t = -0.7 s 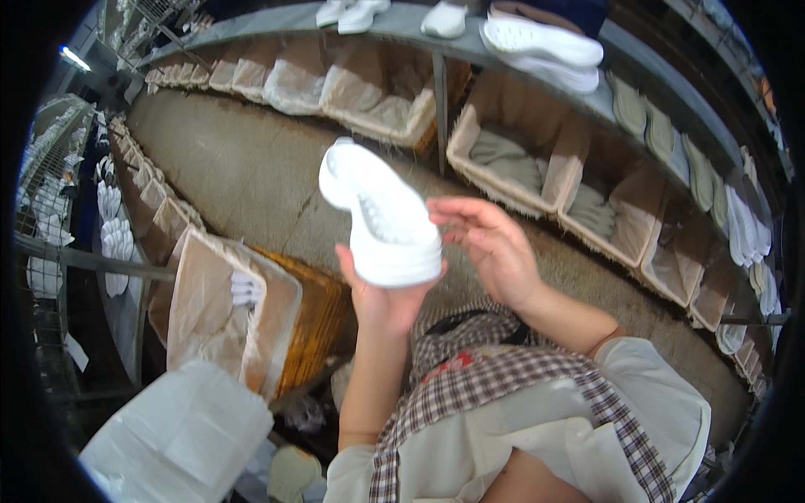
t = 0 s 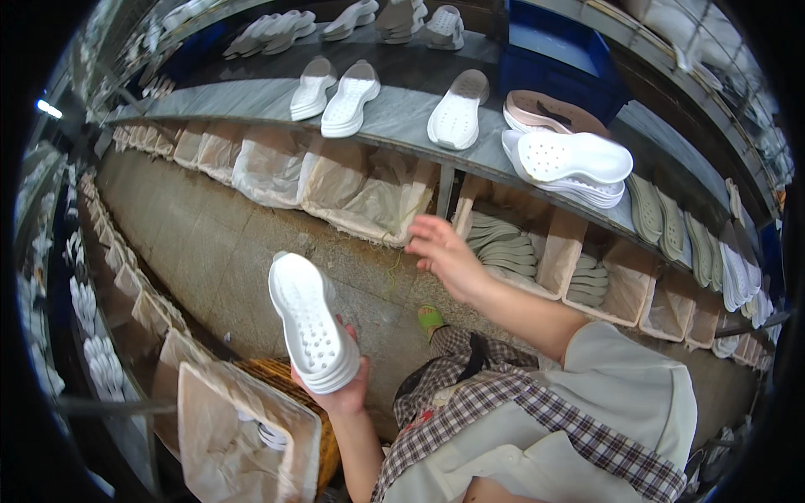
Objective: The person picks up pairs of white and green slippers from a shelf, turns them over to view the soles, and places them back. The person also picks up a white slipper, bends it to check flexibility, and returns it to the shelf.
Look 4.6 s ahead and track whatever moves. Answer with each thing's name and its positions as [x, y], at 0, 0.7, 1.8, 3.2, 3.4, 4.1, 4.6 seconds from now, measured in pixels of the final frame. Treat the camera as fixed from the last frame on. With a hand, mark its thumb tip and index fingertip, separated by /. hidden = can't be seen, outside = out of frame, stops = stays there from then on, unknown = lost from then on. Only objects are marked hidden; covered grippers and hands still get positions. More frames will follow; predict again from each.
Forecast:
stack of white perforated soles: [311, 322] [269, 207] [253, 164] [352, 101] stops
pair of white soles: [458, 109] [440, 107] [397, 117] [479, 124] stops
left hand: [291, 358]/[315, 321] [235, 235]/[268, 211] [221, 184]/[255, 166] [322, 100]/[336, 103] [326, 90]/[338, 98] [299, 92]/[287, 80] [287, 93]/[281, 101]
right hand: [415, 239]/[414, 220] [468, 170]/[461, 170] [477, 165]/[483, 142] [385, 163]/[384, 162] [375, 130]/[380, 130] [367, 100]/[379, 113] [361, 100]/[373, 114]

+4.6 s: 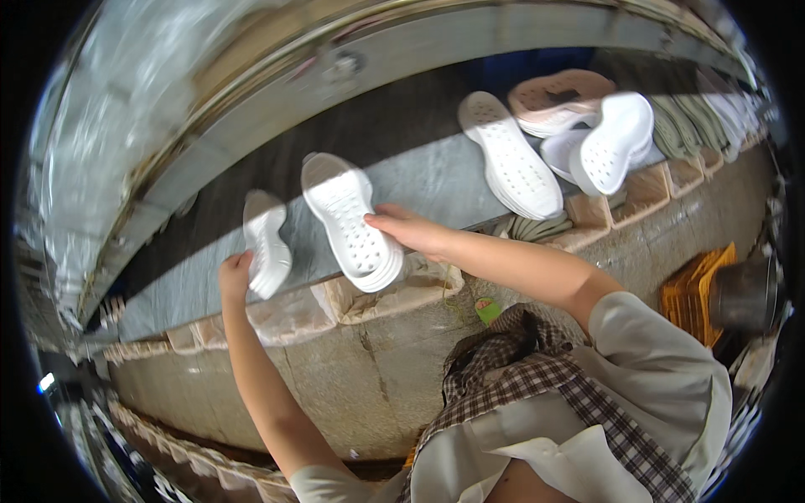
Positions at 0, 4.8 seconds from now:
right hand: [364, 216]/[374, 211] [632, 153]/[603, 165]

